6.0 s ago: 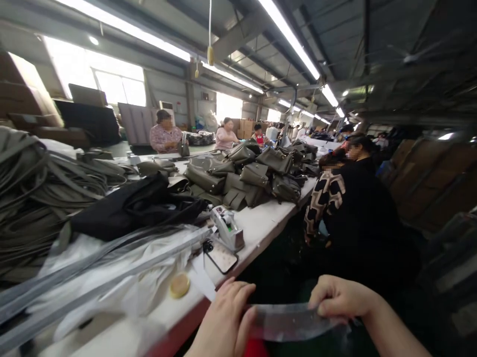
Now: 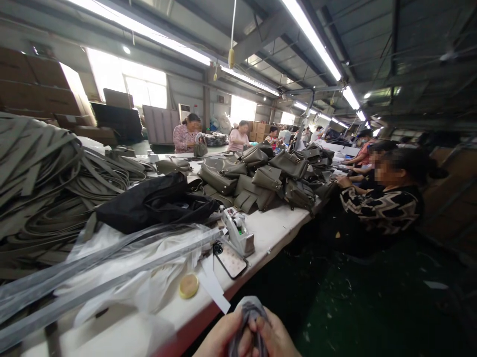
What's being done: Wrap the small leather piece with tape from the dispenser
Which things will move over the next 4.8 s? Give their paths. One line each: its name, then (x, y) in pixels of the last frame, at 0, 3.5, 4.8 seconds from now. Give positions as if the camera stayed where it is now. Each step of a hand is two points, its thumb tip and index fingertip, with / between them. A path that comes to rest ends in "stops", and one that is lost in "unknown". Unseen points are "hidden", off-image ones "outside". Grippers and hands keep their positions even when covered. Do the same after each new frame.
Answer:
gray strap in clear plastic sleeve: (250, 322) outside outside
small white paper strip: (214, 290) (238, 277) outside
left hand: (241, 308)/(253, 332) outside outside
right hand: (257, 315)/(244, 324) (250, 291)/(244, 277) outside

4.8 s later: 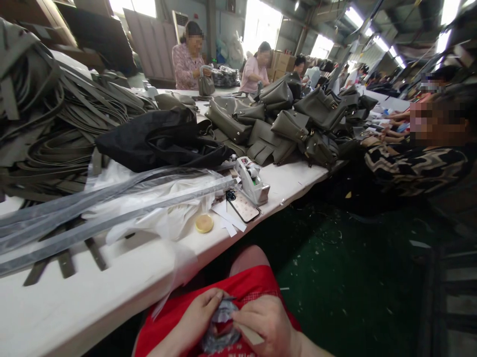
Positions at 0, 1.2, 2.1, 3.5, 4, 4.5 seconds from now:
gray strap in clear plastic sleeve: (222, 323) (238, 335) (236, 320) hidden hidden hidden
small white paper strip: (250, 332) (235, 310) (238, 303) hidden hidden (230, 262)
left hand: (226, 291)/(228, 303) (235, 317)/(242, 318) (234, 306)/(229, 309) unknown
right hand: (240, 330)/(230, 323) (237, 311)/(243, 316) (242, 305)/(246, 315) (263, 176)/(259, 187) (267, 198)/(268, 206) (236, 262)/(237, 270)

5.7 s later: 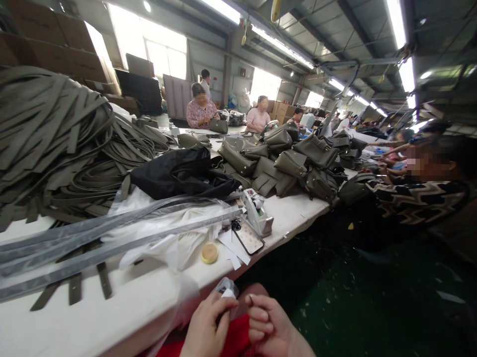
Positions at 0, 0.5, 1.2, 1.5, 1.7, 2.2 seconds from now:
gray strap in clear plastic sleeve: (226, 291) (220, 291) (222, 292) (224, 295) (231, 303) (231, 330)
small white paper strip: (229, 296) (224, 293) (226, 295) (227, 296) (235, 307) (236, 306)
left hand: (228, 309)/(237, 308) (228, 304)/(236, 304) (231, 307)/(238, 305) (229, 308)/(236, 302) (231, 307)/(238, 301) (233, 304)/(236, 296)
right hand: (250, 299)/(249, 304) (247, 304)/(246, 318) (244, 310)/(243, 320) (245, 307)/(243, 315) (246, 302)/(243, 311) (241, 309)/(238, 321)

